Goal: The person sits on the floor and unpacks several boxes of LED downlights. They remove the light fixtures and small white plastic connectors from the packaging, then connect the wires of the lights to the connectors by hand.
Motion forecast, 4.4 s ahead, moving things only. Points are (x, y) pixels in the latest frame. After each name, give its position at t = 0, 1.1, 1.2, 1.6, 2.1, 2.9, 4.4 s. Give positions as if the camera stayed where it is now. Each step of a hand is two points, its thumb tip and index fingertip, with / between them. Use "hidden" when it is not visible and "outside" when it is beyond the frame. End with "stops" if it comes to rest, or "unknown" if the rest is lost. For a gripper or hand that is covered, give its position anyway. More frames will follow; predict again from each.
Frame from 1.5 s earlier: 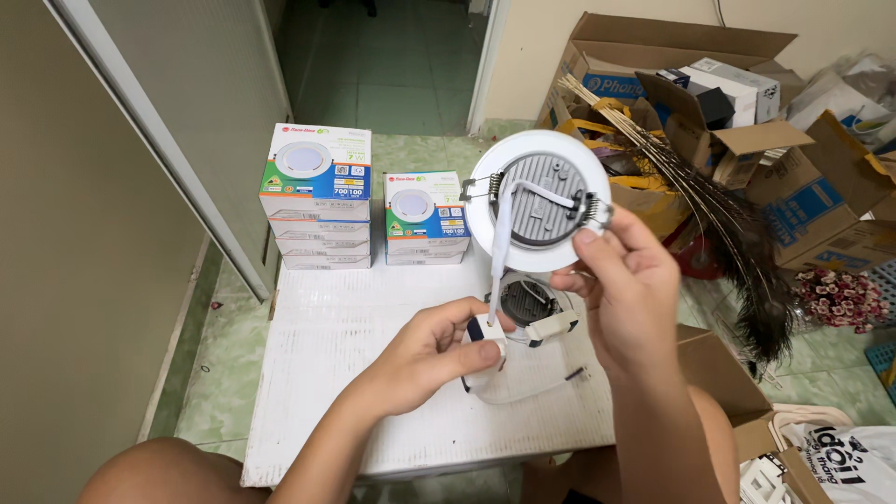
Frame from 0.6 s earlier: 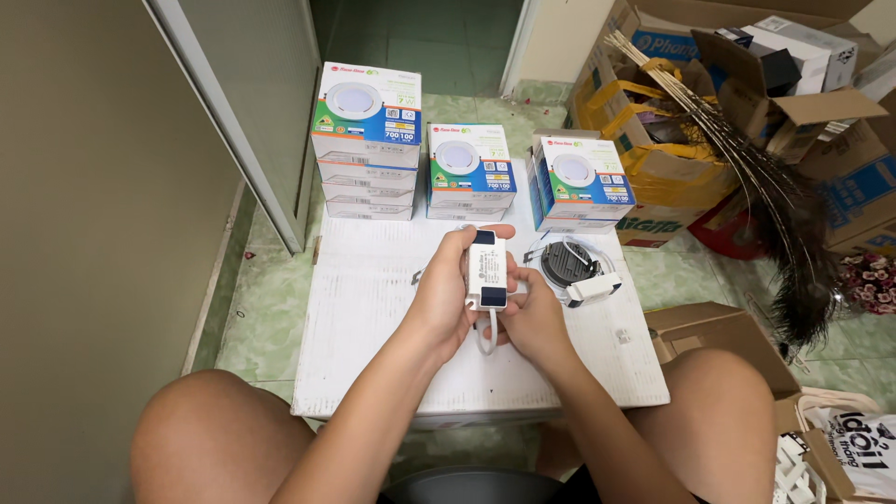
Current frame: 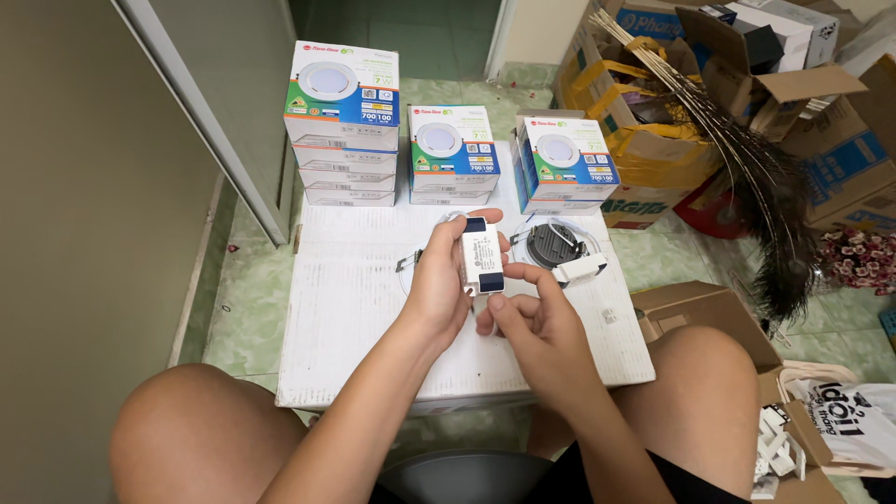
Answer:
white round LED downlight with wired driver: (476, 259) (486, 264) (487, 264) (493, 266) (497, 271) (491, 273) (487, 269)
left hand: (462, 220)/(503, 216) (496, 246)/(505, 239) (495, 248)/(506, 240) (499, 252)/(506, 243) (496, 258)/(496, 248) (487, 260)/(489, 241) (488, 274)/(483, 242)
right hand: (495, 301)/(500, 273) (519, 283)/(499, 289) (519, 284)/(496, 289) (531, 282)/(490, 299) (526, 296)/(493, 304) (526, 290)/(487, 299) (504, 302)/(499, 293)

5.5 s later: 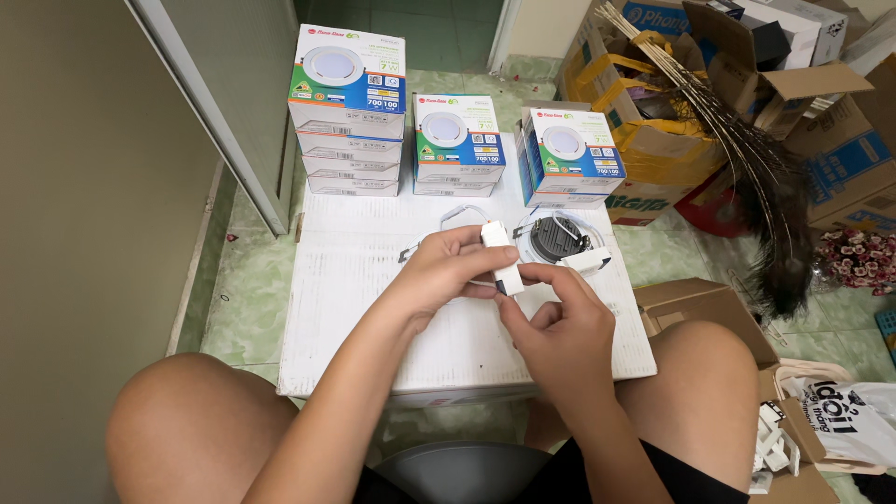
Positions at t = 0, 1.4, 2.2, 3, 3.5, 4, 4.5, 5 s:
white round LED downlight with wired driver: (493, 258) (462, 248) (484, 236) (464, 215) (445, 253) (452, 254) (448, 255) (441, 269)
left hand: (519, 257)/(509, 242) (460, 224)/(487, 225) (444, 186)/(477, 233) (502, 211)/(460, 194) (370, 207)/(382, 203) (433, 201)/(427, 216) (466, 269)/(424, 261) (432, 295)/(419, 285)
right hand: (511, 300)/(524, 272) (570, 295)/(548, 319) (523, 237)/(503, 202) (460, 234)/(485, 208) (485, 265)/(485, 243) (515, 240)/(502, 234) (476, 241)/(466, 222) (450, 251)/(443, 232)

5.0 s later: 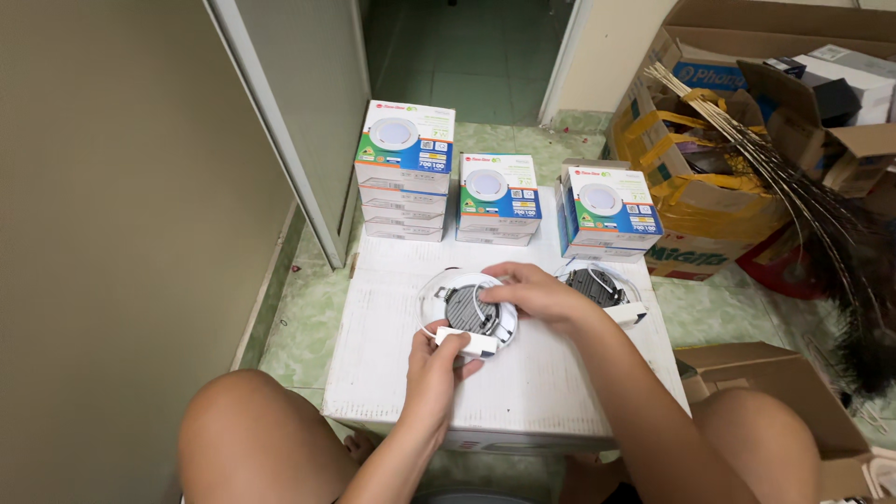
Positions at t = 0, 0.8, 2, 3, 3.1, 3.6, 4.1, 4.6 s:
white round LED downlight with wired driver: (472, 311) (528, 253) (543, 315) (538, 292) (536, 285) (526, 279) stops
left hand: (462, 335)/(451, 324) (487, 232)/(476, 220) (541, 310)/(535, 277) (526, 281)/(524, 232) (522, 270)/(517, 225) (509, 261)/(503, 216) stops
right hand: (481, 295)/(477, 277) (549, 278)/(549, 238) (598, 266)/(592, 249) (591, 277)/(576, 248) (590, 291)/(576, 261) (587, 303)/(576, 275) (557, 311)/(565, 269) (559, 312)/(567, 269)

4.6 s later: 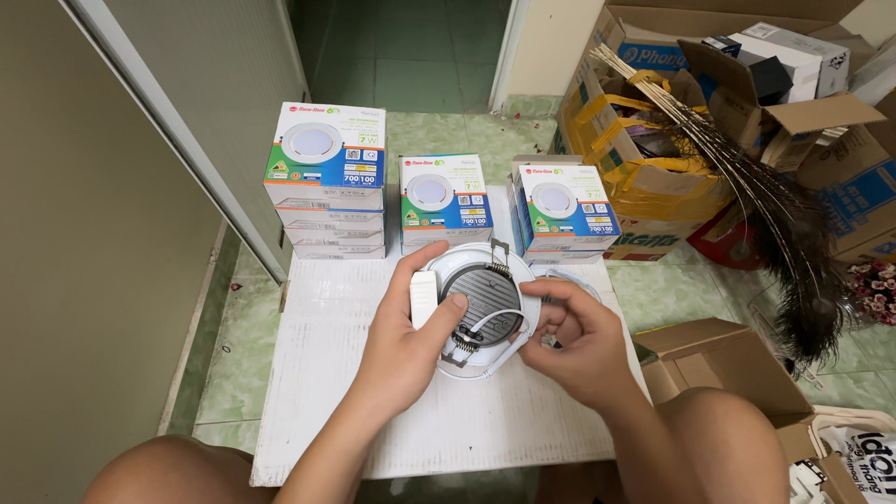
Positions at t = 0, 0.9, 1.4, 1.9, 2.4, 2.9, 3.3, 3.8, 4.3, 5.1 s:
white round LED downlight with wired driver: (479, 307) (488, 299) (555, 269) (604, 256) (607, 253) (638, 240) (693, 225) (704, 223) (687, 228) (499, 279)
LED downlight retail box: (566, 204) (566, 204) (566, 204) (566, 204) (566, 204) (566, 204) (572, 202) (541, 203) (553, 233) (439, 373)
left hand: (457, 296)/(443, 241) (473, 292)/(458, 243) (550, 256)/(538, 202) (608, 221)/(603, 184) (615, 219)/(609, 180) (681, 187)/(640, 147) (587, 182)/(537, 154) (520, 196)/(492, 183) (549, 223)/(565, 156) (442, 268)/(468, 268)
right hand: (518, 336)/(524, 288) (517, 328)/(518, 266) (580, 309)/(599, 239) (622, 300)/(639, 241) (615, 300)/(637, 244) (640, 286)/(659, 242) (711, 265)/(733, 241) (721, 261)/(742, 243) (689, 278)/(717, 239) (528, 317)/(540, 264)

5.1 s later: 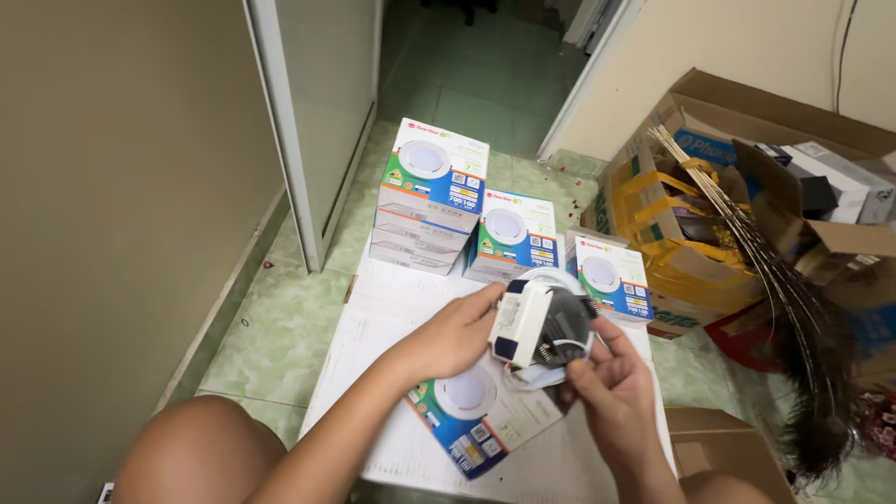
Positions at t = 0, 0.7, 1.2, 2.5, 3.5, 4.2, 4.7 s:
white round LED downlight with wired driver: (547, 326) (523, 318) (500, 346) (479, 312) hidden hidden hidden
LED downlight retail box: (483, 403) (480, 375) (483, 386) (483, 324) (511, 325) stops
small white plastic wire connector: hidden hidden hidden (615, 432) (533, 331) (543, 332) (543, 336)
left hand: (507, 306)/(525, 310) (473, 346)/(473, 313) (458, 382)/(453, 337) (448, 346)/(446, 289) (533, 352)/(539, 315) (538, 353)/(539, 315) (540, 349)/(544, 324)
right hand: (573, 367)/(586, 320) (534, 359)/(571, 322) (533, 377)/(549, 353) (612, 448)/(614, 426) (537, 347)/(544, 314) (546, 353)/(550, 318) (555, 346)/(540, 334)

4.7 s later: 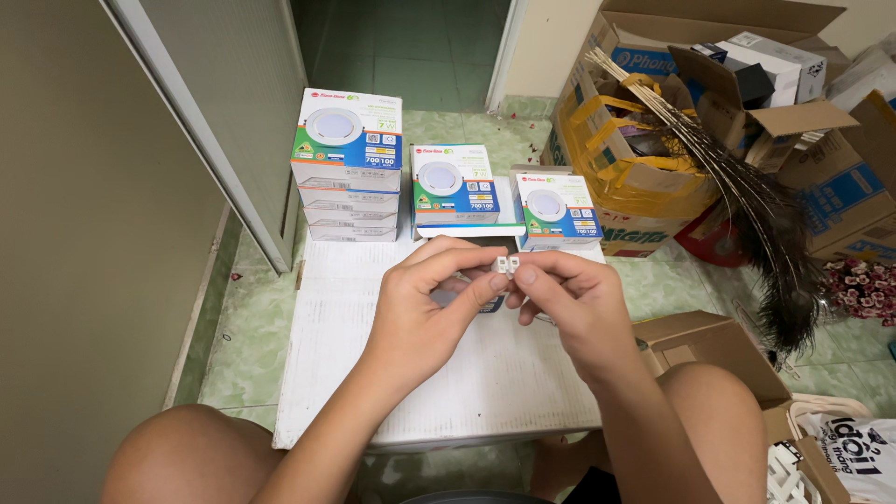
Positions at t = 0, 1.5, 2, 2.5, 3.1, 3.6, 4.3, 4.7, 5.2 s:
right hand: (520, 272)/(506, 264) (511, 278)/(504, 266) (520, 273)/(502, 277) (513, 282)/(506, 257) (506, 284)/(509, 250) (496, 285)/(509, 252) (496, 288)/(509, 248) (501, 289)/(510, 252) (495, 282)/(506, 255)

